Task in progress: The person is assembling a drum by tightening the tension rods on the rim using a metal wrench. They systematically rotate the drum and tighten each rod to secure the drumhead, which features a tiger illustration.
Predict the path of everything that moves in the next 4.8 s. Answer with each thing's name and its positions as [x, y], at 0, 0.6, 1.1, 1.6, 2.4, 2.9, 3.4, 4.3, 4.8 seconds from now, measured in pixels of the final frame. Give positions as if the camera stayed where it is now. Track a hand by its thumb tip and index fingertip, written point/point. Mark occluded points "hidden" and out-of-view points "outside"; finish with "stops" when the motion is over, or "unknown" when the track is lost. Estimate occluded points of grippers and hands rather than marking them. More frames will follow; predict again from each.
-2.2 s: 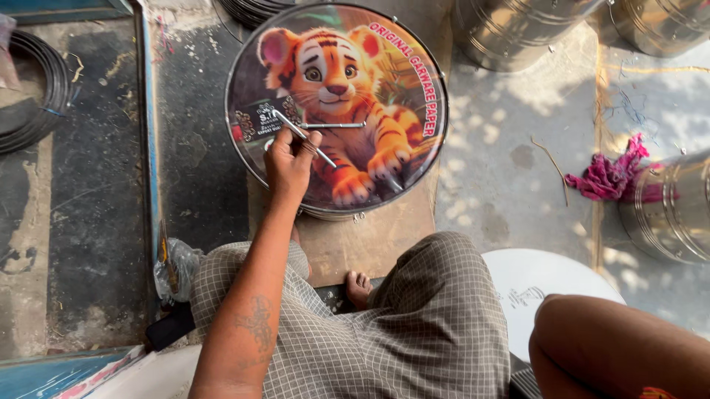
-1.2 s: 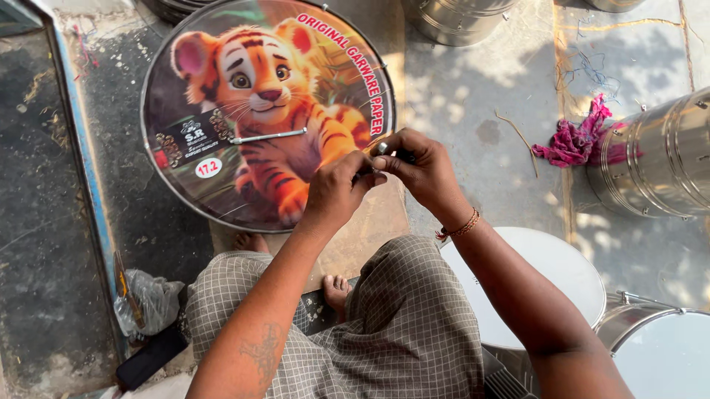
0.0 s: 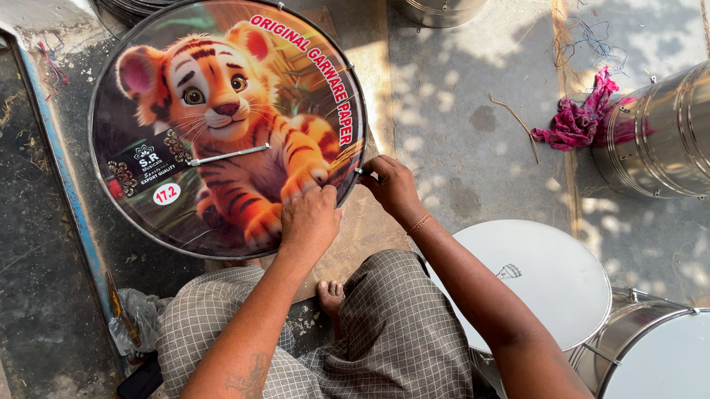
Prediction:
drum with tiger-print head: [227, 129] [230, 126] [237, 118] stops
left hand: [342, 212]/[327, 202] [353, 166]/[342, 159] [363, 171]/[355, 164] stops
right hand: [357, 179]/[366, 171] [369, 195]/[374, 192] [358, 189]/[364, 183] [354, 185]/[359, 174] [352, 185]/[357, 168] [351, 184]/[357, 163] [353, 185]/[358, 164] [360, 187]/[369, 157] [374, 168]/[386, 140]

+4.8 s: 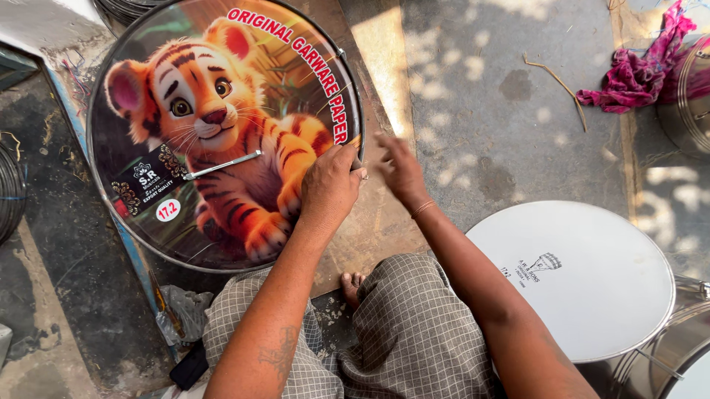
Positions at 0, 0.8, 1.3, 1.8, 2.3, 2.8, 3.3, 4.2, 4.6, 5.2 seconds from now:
drum with tiger-print head: [225, 133] [225, 134] [222, 135] [215, 148] [221, 150] [216, 153] [213, 150] [222, 134] stops
left hand: [364, 174]/[352, 169] [364, 172]/[352, 167] [364, 172]/[352, 165] [286, 151]/[274, 149] [147, 197]/[128, 192] [144, 200]/[136, 200] [134, 200]/[128, 196] [127, 207]/[122, 202] [123, 212]/[106, 204] [371, 182]/[369, 154]
right hand: [381, 163]/[391, 133] [360, 182]/[368, 172] [363, 181]/[367, 174] [376, 168]/[378, 152] [361, 125]/[376, 108] [363, 131]/[379, 113] [363, 122]/[378, 111] [372, 111]/[374, 111] [378, 124]/[378, 121] [370, 174]/[376, 165]

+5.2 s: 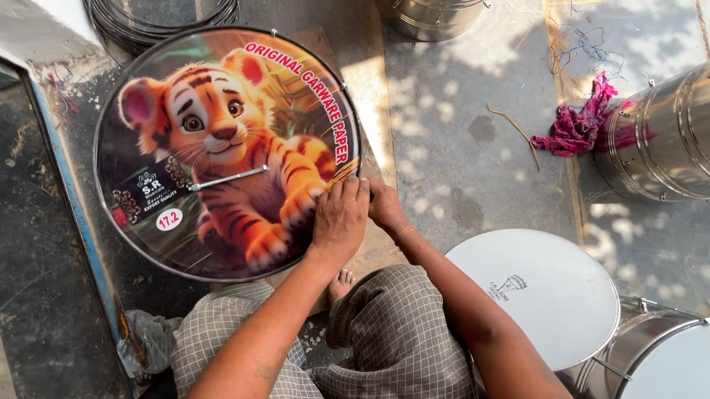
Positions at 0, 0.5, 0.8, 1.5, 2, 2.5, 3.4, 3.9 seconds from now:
left hand: [363, 203]/[362, 177] [353, 194]/[354, 190] stops

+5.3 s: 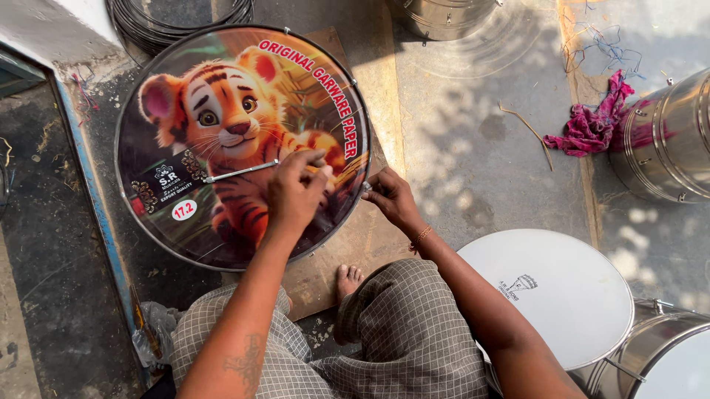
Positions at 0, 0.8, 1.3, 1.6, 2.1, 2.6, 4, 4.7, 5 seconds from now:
hooked metal tension rod: [367, 187] [243, 186] stops
hooked metal tension rod: [354, 82] [354, 82] [354, 82] [354, 82] [354, 82] [373, 194] [379, 186] stops
small metal nut: [323, 162] [288, 194] [265, 214] stops
left hand: [324, 170]/[319, 156] [111, 201]/[96, 199] [172, 220]/[173, 221] [157, 209]/[161, 207] [123, 158]/[104, 148] [378, 200]/[378, 170] stops
right hand: [362, 195]/[369, 186] [277, 150]/[278, 133] [352, 100]/[363, 70] [355, 124]/[359, 102] [393, 188]/[392, 173] [367, 200]/[372, 181] [369, 186]/[375, 180] stops

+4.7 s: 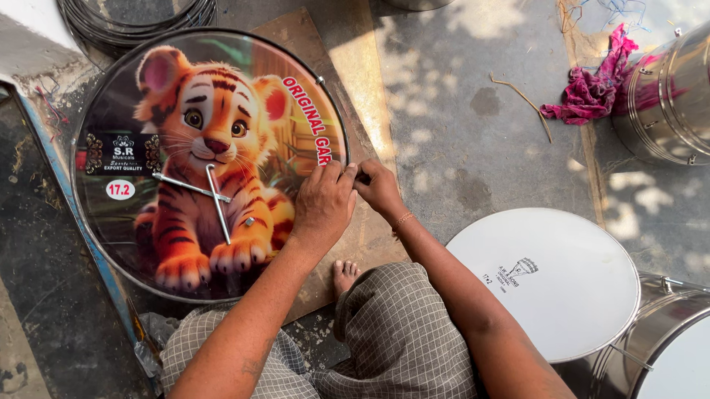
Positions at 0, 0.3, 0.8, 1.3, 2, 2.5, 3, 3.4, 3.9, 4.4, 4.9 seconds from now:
drum with tiger-print head: [210, 166] [211, 166] [207, 168] [207, 168] [217, 165] [211, 167] [226, 164] [224, 161] [223, 164] [217, 165] [217, 163]
hooked metal tension rod: [359, 178] [360, 183] [316, 198] [186, 224] [191, 212] stops
small metal nut: hidden hidden hidden [242, 131] [223, 149] stops
left hand: [354, 193]/[351, 164] [355, 194]/[350, 165] [334, 204]/[317, 151] [202, 202]/[187, 191] [113, 202]/[120, 208] [266, 159]/[261, 145] [357, 179]/[350, 173] [357, 175]/[346, 170] [358, 179]/[348, 174] stops
right hand: [352, 180]/[359, 176] [354, 184]/[360, 174] [337, 182]/[342, 172] [245, 144]/[242, 127] [342, 131]/[345, 124] [357, 187]/[356, 170] [350, 199]/[356, 182] [353, 199]/[356, 175] [347, 186]/[353, 174] [350, 195]/[357, 185] [354, 196]/[358, 182]

